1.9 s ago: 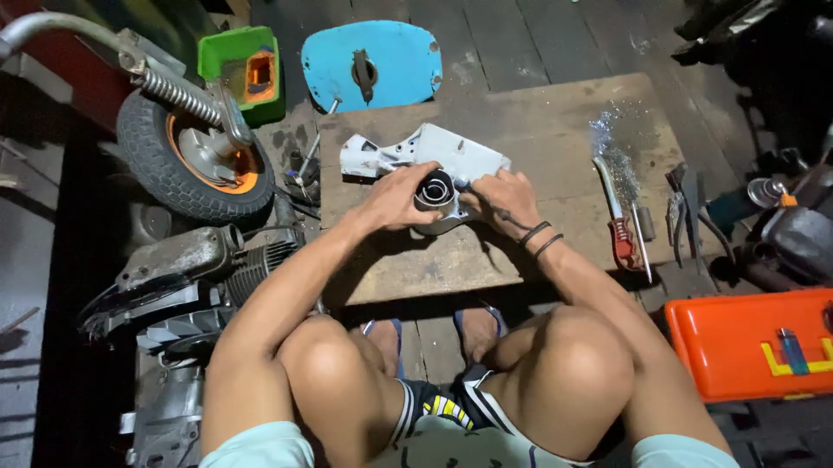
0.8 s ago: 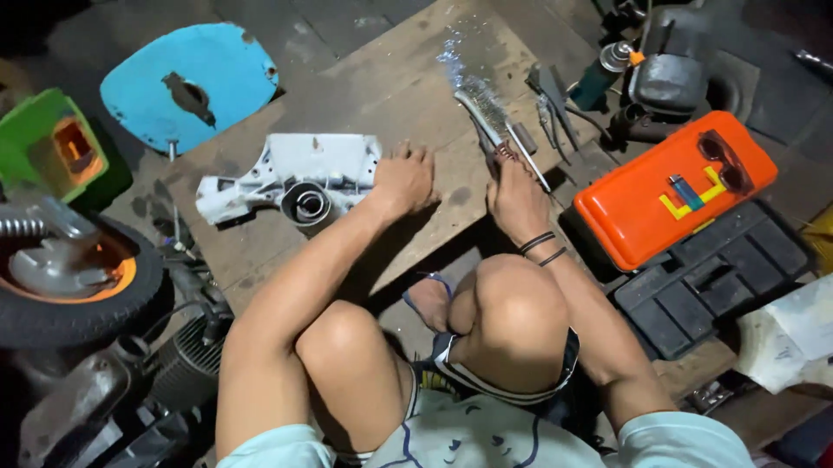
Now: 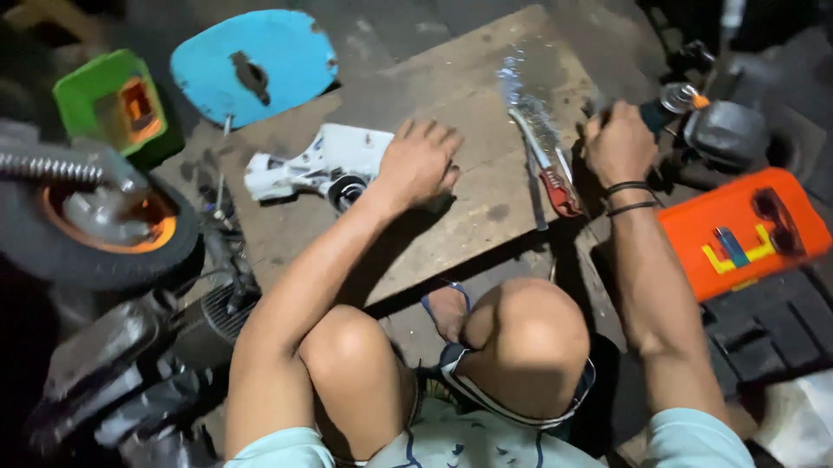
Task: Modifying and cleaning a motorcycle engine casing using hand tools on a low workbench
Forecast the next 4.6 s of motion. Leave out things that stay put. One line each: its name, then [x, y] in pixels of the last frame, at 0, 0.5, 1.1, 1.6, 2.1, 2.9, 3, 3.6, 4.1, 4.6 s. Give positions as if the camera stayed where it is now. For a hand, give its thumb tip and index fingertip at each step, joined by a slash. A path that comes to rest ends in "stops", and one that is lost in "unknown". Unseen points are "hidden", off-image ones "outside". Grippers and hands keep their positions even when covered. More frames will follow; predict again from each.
white engine casing: [332, 165] [353, 160] [341, 147] [333, 150] stops
small metal pliers: [599, 117] [390, 120] [364, 161] [360, 173] [359, 174] [355, 168] [362, 169] stops
left hand: [455, 171]/[456, 141] [318, 165]/[289, 141] [364, 210]/[343, 147] [357, 209]/[335, 152] stops
right hand: [595, 120]/[613, 120] [407, 110]/[410, 104] [388, 156]/[393, 146] [396, 174]/[392, 168] [392, 163]/[382, 159] [382, 155]/[372, 152] [393, 157]/[381, 154] [390, 159]/[382, 153] [386, 160]/[377, 154] [398, 156]/[380, 150]

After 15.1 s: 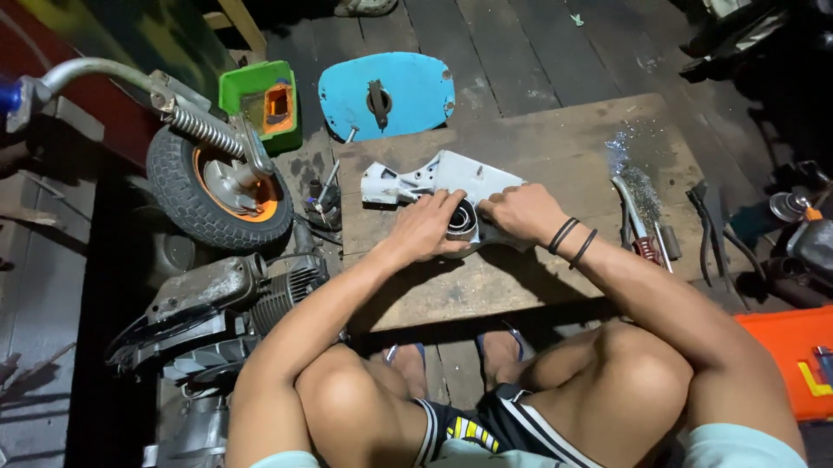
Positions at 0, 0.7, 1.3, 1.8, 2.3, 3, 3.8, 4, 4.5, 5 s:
right hand: [492, 208]/[490, 207] [503, 209]/[498, 208] [497, 207]/[490, 205] [494, 209]/[488, 209] [496, 211]/[490, 210] [498, 207]/[501, 212] [506, 208]/[510, 214] [488, 207]/[487, 208] [501, 211]/[492, 210] [505, 210]/[501, 213]

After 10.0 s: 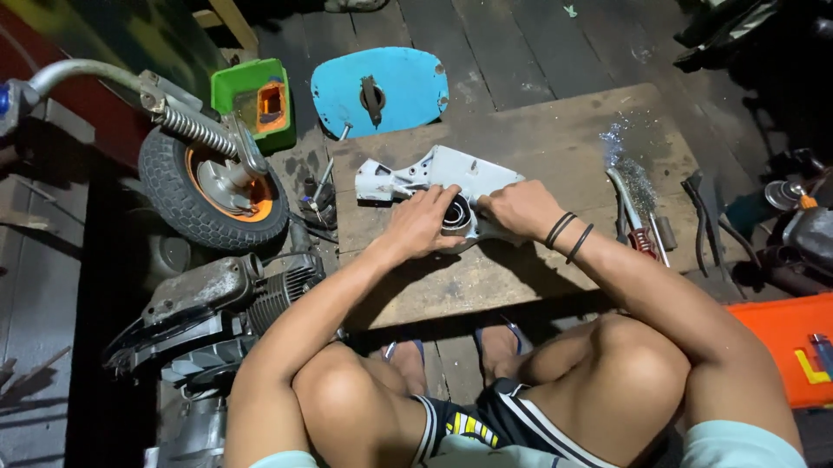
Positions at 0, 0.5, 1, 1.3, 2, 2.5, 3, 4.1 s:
small metal pliers: [480, 204] [484, 202] [480, 204] [480, 203] [482, 204] [503, 181] [502, 171] [475, 175]
left hand: [459, 242]/[455, 188] [459, 242]/[456, 189] [461, 243]/[458, 189] [460, 243]/[457, 190] [458, 244]/[454, 188] [459, 246]/[456, 190] [459, 246]/[456, 191] [454, 177]/[447, 177]
right hand: [498, 204]/[487, 200] [503, 200]/[500, 200] [494, 205]/[489, 203] [495, 201]/[487, 201] [496, 205]/[501, 209] [511, 188]/[506, 177] [500, 181]/[502, 179] [471, 183]/[475, 173]

